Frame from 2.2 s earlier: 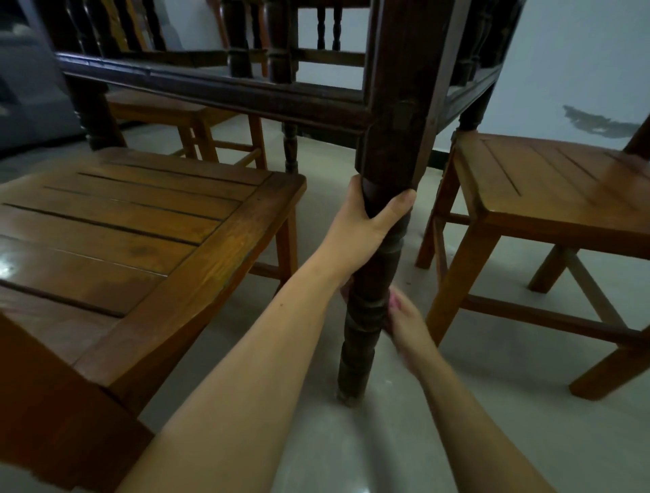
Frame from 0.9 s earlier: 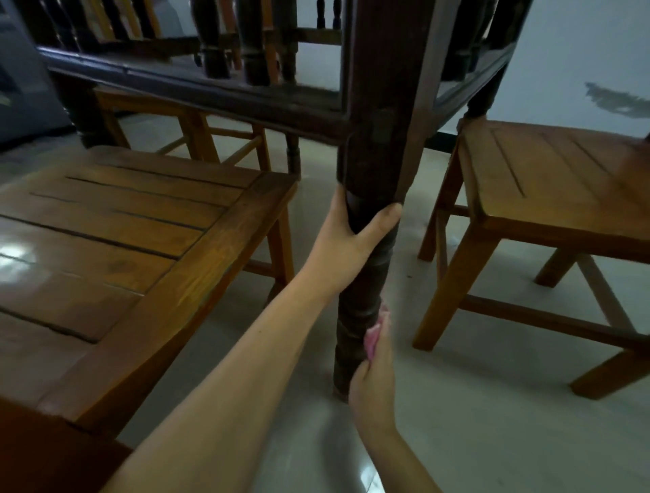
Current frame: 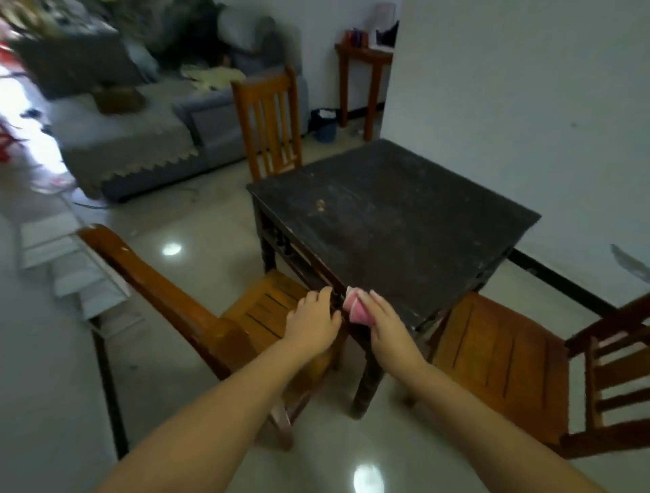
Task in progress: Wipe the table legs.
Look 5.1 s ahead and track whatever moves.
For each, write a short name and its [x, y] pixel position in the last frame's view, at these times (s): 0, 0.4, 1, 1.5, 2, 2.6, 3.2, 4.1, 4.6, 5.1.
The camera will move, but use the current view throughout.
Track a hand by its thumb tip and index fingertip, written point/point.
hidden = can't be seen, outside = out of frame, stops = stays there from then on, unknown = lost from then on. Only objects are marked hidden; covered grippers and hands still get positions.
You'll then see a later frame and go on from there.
pink cloth: [356, 307] [254, 216] [126, 188] [157, 161] [190, 148] [253, 132] [224, 188] [259, 256] [258, 257] [260, 281]
left hand: [339, 304]/[330, 279] [206, 215]/[193, 185] [86, 186]/[82, 168] [136, 158]/[139, 149] [179, 138]/[187, 132] [254, 136]/[267, 133] [240, 182]/[253, 188] [255, 238]/[272, 243] [262, 242]/[273, 243] [262, 241]/[275, 242]
right hand: [370, 316]/[358, 291] [266, 219]/[250, 196] [129, 180]/[125, 171] [159, 151]/[159, 150] [188, 145]/[195, 141] [252, 129]/[258, 129] [221, 191]/[230, 187] [261, 254]/[263, 256] [259, 255]/[263, 256] [262, 280]/[267, 283]

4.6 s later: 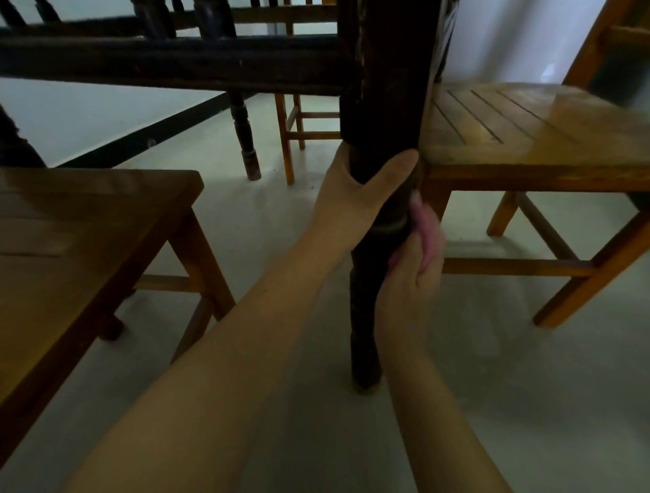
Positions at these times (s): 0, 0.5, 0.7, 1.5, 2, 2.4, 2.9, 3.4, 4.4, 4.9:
pink cloth: [427, 234] [399, 341] [416, 257] [370, 298] [377, 322] [383, 340] [389, 361] [400, 307] [354, 316] [412, 260]
left hand: [413, 155]/[382, 136] [411, 154]/[378, 131] [410, 148]/[375, 126] [422, 158]/[385, 141] [453, 156]/[383, 133] [417, 155]/[377, 134] [404, 159]/[375, 134] [418, 159]/[383, 137] [409, 159]/[376, 133] [411, 157]/[379, 135]
right hand: [412, 239]/[415, 208] [396, 328]/[393, 313] [410, 262]/[410, 232] [350, 346]/[334, 314] unknown

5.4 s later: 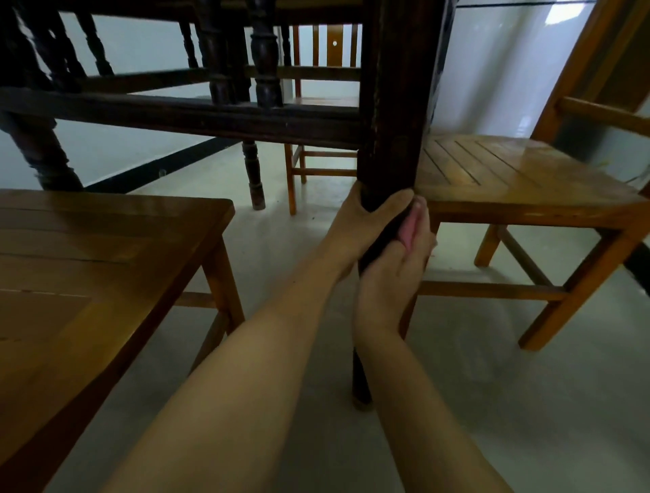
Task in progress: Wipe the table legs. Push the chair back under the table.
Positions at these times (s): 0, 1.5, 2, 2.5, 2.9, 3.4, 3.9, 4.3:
pink cloth: [409, 226] outside outside outside stops
wooden slat-back chair: [91, 290] [91, 290] [91, 290] [91, 290] [91, 290] outside outside outside
left hand: [419, 191]/[391, 178] outside outside outside unknown
right hand: [398, 237]/[421, 202] outside outside outside unknown

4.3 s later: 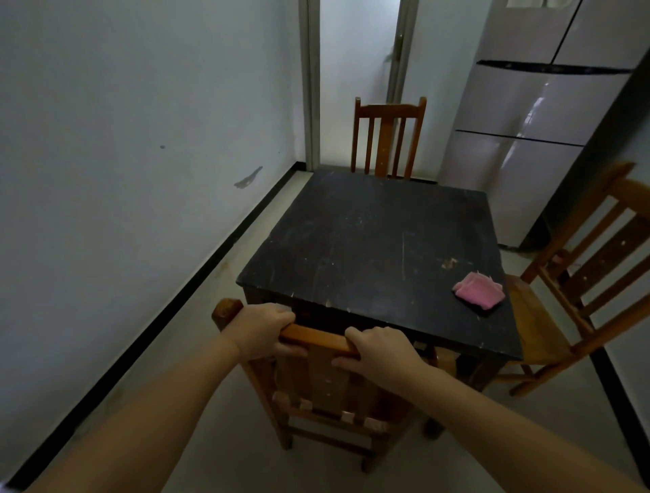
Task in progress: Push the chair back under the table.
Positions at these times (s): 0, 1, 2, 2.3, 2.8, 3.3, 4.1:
wooden slat-back chair: [325, 386] [294, 459] stops
left hand: [307, 349]/[288, 330] [107, 262]/[101, 247] [158, 153]/[162, 150] [196, 128]/[206, 127] [269, 111]/[276, 106] [321, 95]/[328, 91] [388, 93]/[400, 90]
right hand: [330, 357]/[349, 348] [138, 247]/[144, 224] [198, 158]/[205, 151] [228, 137]/[236, 134] [286, 121]/[295, 119] [335, 98]/[343, 95] [393, 101]/[404, 97]

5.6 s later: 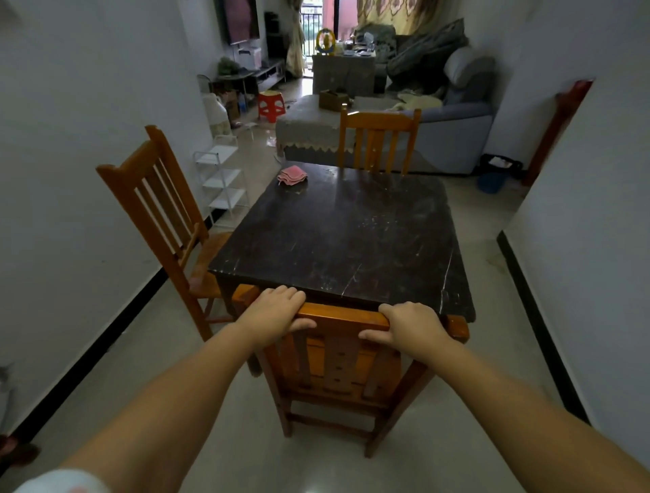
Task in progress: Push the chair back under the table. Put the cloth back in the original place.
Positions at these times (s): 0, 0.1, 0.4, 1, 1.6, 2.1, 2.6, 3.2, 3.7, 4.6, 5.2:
pink cloth: [292, 176] [292, 176] [292, 176] [292, 176] [292, 176] [292, 176] [292, 176] [292, 176] [292, 176] [291, 178] [314, 220]
wooden slat-back chair: [343, 361] [344, 353] [343, 349] [309, 314] [309, 314] [309, 314] [309, 314] [309, 314] [309, 314] [309, 314] hidden
wooden slat-back chair: [178, 234] [178, 234] [178, 234] [178, 234] [178, 234] [193, 225] [194, 225] [217, 228] [236, 230] [232, 238] [232, 238]
left hand: [318, 318]/[304, 304] [320, 309]/[308, 296] [321, 306]/[309, 286] [149, 254]/[138, 239] [77, 170]/[75, 162] [118, 150]/[126, 137] [141, 156]/[151, 149] [174, 156]/[188, 151] [200, 153]/[214, 150] [247, 126]/[254, 131] [273, 174]/[287, 173]
right hand: [358, 331]/[384, 320] [358, 321]/[381, 311] [352, 307]/[367, 299] [190, 234]/[197, 221] [116, 167]/[131, 161] [117, 152]/[136, 144] [131, 169]/[141, 171] [160, 166]/[168, 167] [186, 162]/[193, 165] [234, 137]/[251, 142] [288, 170]/[298, 174]

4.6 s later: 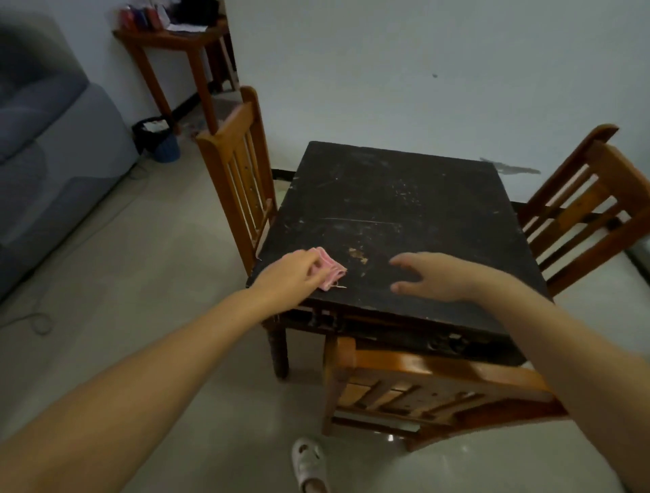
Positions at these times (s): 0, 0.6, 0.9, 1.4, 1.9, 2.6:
pink cloth: [326, 268] [327, 283] [306, 275] [116, 278] outside outside
left hand: [333, 266]/[328, 264] [281, 312]/[281, 286] [273, 288]/[272, 266] [26, 338]/[27, 339] outside outside
right hand: [390, 288]/[386, 261] [303, 272]/[301, 263] [296, 256]/[289, 246] [62, 262]/[57, 265] outside outside

